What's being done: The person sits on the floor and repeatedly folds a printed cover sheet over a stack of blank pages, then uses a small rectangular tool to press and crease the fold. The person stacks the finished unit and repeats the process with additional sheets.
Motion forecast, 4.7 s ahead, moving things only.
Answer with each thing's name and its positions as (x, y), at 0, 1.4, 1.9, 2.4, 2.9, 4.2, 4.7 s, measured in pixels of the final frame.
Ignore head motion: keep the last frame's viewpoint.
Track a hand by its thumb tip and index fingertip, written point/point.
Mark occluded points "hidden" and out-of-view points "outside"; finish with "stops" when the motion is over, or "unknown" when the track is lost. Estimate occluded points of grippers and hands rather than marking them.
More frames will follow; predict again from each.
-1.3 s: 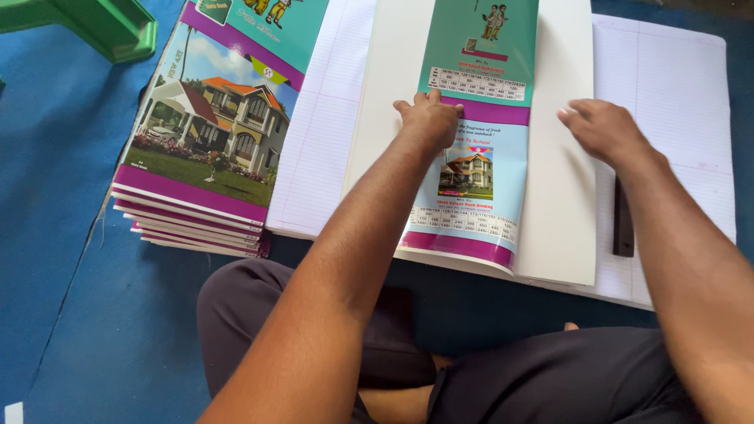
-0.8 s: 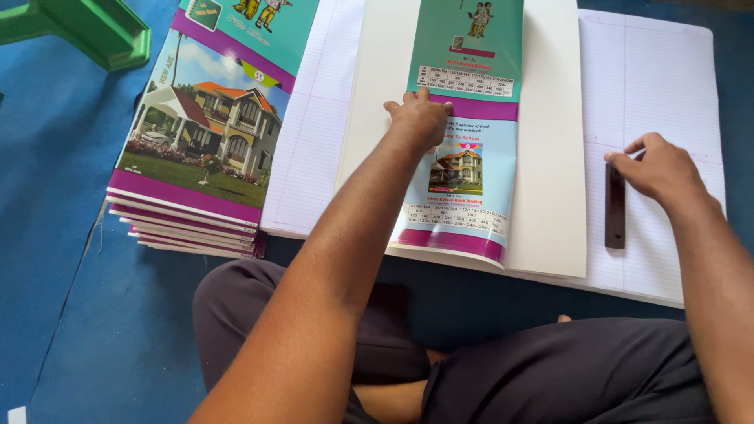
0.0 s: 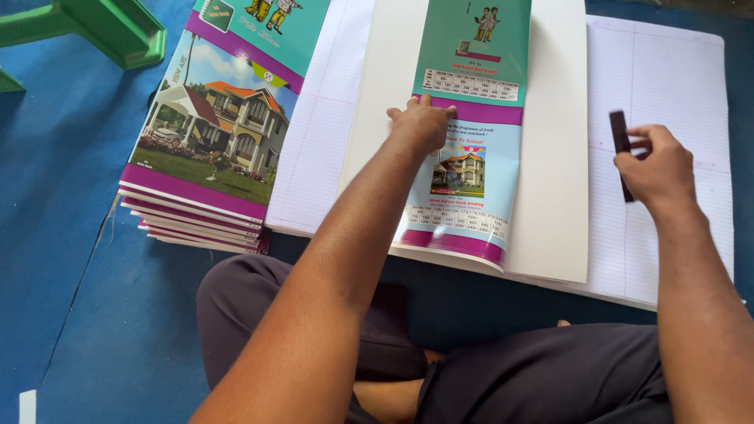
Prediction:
dark brown rectangular creasing tool: (622, 153) (507, 126) (511, 88) (515, 58) (522, 30) (522, 8) (524, 22)
teal and purple printed cover sheet with pages: (471, 115) (476, 117) (474, 124) (473, 130) stops
left hand: (430, 149)/(457, 109) (442, 140)/(460, 113) (447, 138)/(457, 120) (445, 148)/(456, 125) (447, 153)/(455, 131) (445, 164)/(454, 132) (441, 159)/(455, 130)
right hand: (620, 160)/(630, 137) (513, 135)/(507, 136) (517, 99)/(516, 102) (521, 73)/(520, 72) (525, 40)/(531, 41) (525, 19)/(525, 19) (531, 47)/(526, 34)

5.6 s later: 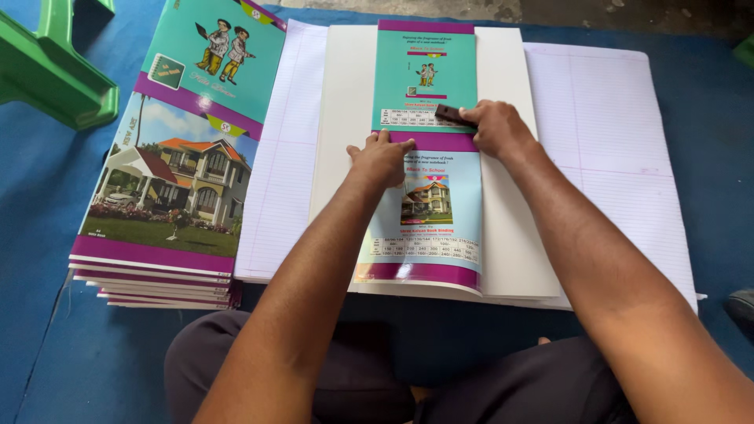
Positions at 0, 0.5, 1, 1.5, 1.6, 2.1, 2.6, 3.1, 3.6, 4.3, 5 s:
dark brown rectangular creasing tool: (457, 115) (456, 143) (455, 168) (453, 188) (454, 187) (453, 164) (451, 162) (451, 168) (453, 195) (454, 233) (455, 255)
teal and purple printed cover sheet with pages: (425, 141) (425, 139) (427, 140) (427, 140) (428, 139) (423, 124) stops
left hand: (393, 179)/(414, 141) (396, 183)/(412, 137) (397, 183)/(413, 137) (398, 182)/(413, 138) (398, 182)/(413, 137) (399, 169)/(409, 124) (421, 186)/(407, 132) (413, 198)/(404, 124) (414, 198)/(405, 124) (419, 193)/(407, 126) (415, 186)/(398, 137)
right hand: (475, 129)/(459, 113) (480, 158)/(458, 136) (478, 178)/(458, 160) (479, 198)/(459, 176) (481, 201)/(460, 178) (483, 176)/(461, 156) (483, 172)/(460, 154) (480, 179)/(457, 161) (478, 206)/(459, 189) (484, 236)/(461, 226) (485, 251)/(464, 243)

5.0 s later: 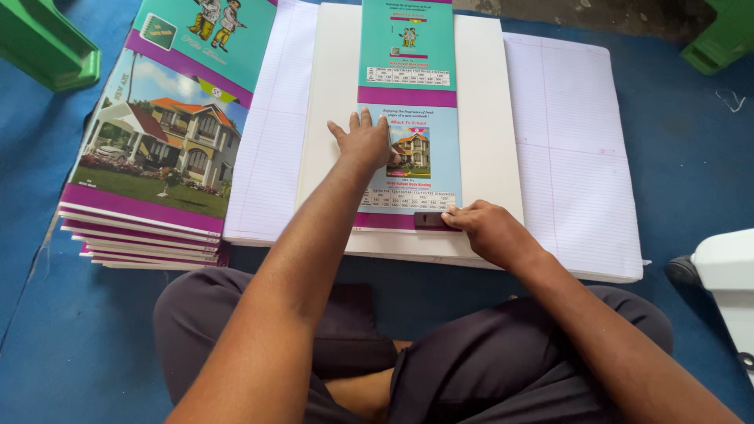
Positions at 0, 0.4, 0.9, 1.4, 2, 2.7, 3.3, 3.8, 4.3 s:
dark brown rectangular creasing tool: (436, 220) (439, 233) (454, 202) (536, 165) (534, 165) (540, 191) stops
teal and purple printed cover sheet with pages: (408, 99) (409, 98) (406, 97) (404, 97) (404, 98) (403, 99) (400, 94) (390, 79) (321, 94)
left hand: (398, 164)/(383, 116) (397, 159)/(382, 121) (396, 159)/(378, 118) (395, 159)/(376, 119) (393, 160)/(376, 121) (393, 160)/(374, 122) (459, 147)/(406, 111) (433, 110)/(396, 104) (332, 58)/(319, 51)
right hand: (464, 223)/(444, 215) (466, 231)/(446, 224) (479, 215)/(463, 200) (539, 185)/(541, 164) (520, 179)/(524, 164) (447, 185)/(458, 166) (444, 175)/(441, 153) (437, 178)/(433, 160) (427, 189)/(428, 167)

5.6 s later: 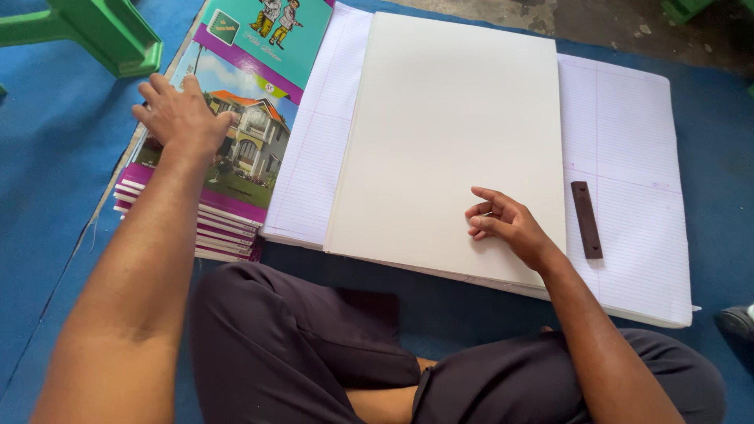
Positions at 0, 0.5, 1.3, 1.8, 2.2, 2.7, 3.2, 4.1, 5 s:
teal and purple printed cover sheet with pages: (244, 73) (241, 78) (239, 76) (240, 74) (235, 71) (233, 74) (226, 68) (216, 61) (204, 55)
stack of folded notebooks with house covers: (214, 144) (214, 144) (203, 144) (207, 144) (205, 141) (203, 143) (197, 138) (191, 134) (181, 134)
left hand: (234, 118)/(188, 83) (223, 135)/(211, 92) (249, 131)/(259, 94) (284, 146)/(260, 104) (284, 141)/(255, 98) (287, 148)/(254, 101) (284, 141)/(244, 90) (282, 137)/(235, 83) (266, 126)/(223, 70)
right hand: (474, 219)/(473, 191) (477, 224)/(475, 195) (479, 227)/(477, 197) stops

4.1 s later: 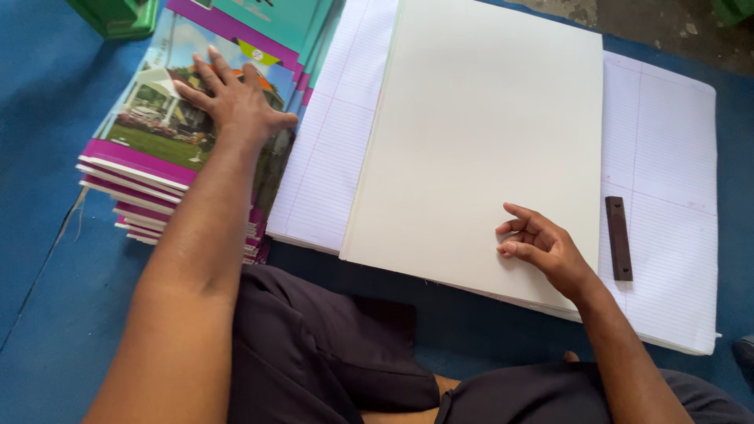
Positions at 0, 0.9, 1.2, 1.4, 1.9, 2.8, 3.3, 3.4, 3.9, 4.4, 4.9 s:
teal and purple printed cover sheet with pages: (231, 38) (218, 31) (246, 51) (249, 52) stops
teal and purple printed cover sheet with pages: (485, 141) (485, 141) (485, 141) (485, 141) (485, 141) (492, 143) (500, 144) (503, 142) (509, 145) (526, 153) (527, 156)
left hand: (293, 122)/(243, 57) (277, 109)/(230, 42) (287, 127)/(249, 65) (284, 117)/(253, 66) (321, 102)/(308, 80) (406, 160)/(378, 115) (407, 158)/(376, 113) (406, 148)/(368, 108) (386, 135)/(372, 120) (402, 148)/(392, 131) (415, 151)/(411, 138)
right hand: (508, 244)/(508, 207) (510, 240)/(508, 205) (510, 239)/(507, 205) (507, 238)/(506, 203) (520, 221)/(521, 196) (561, 213)/(578, 213) (601, 206)/(608, 189) (604, 205)/(611, 188) (613, 202)/(617, 186) (658, 187)/(639, 170) (633, 168)/(637, 130)

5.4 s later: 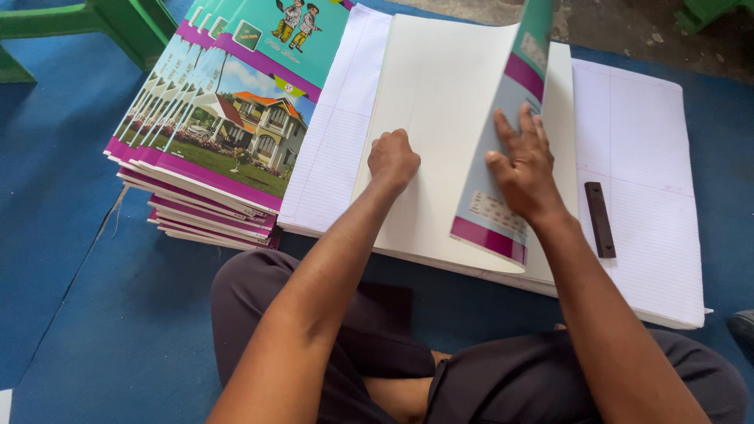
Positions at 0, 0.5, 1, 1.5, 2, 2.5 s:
teal and purple printed cover sheet with pages: (497, 135) (484, 125) (472, 117) (468, 116) (461, 119) (457, 123)
left hand: (405, 156)/(404, 149) (426, 131)/(418, 148) (437, 130)/(430, 140) (434, 133)/(420, 140) (425, 140)/(402, 142) (406, 148)/(399, 145)
right hand: (493, 155)/(499, 114) (451, 174)/(455, 137) (446, 153)/(455, 123) (490, 111)/(509, 83) (474, 125)/(498, 95) (466, 131)/(488, 101)

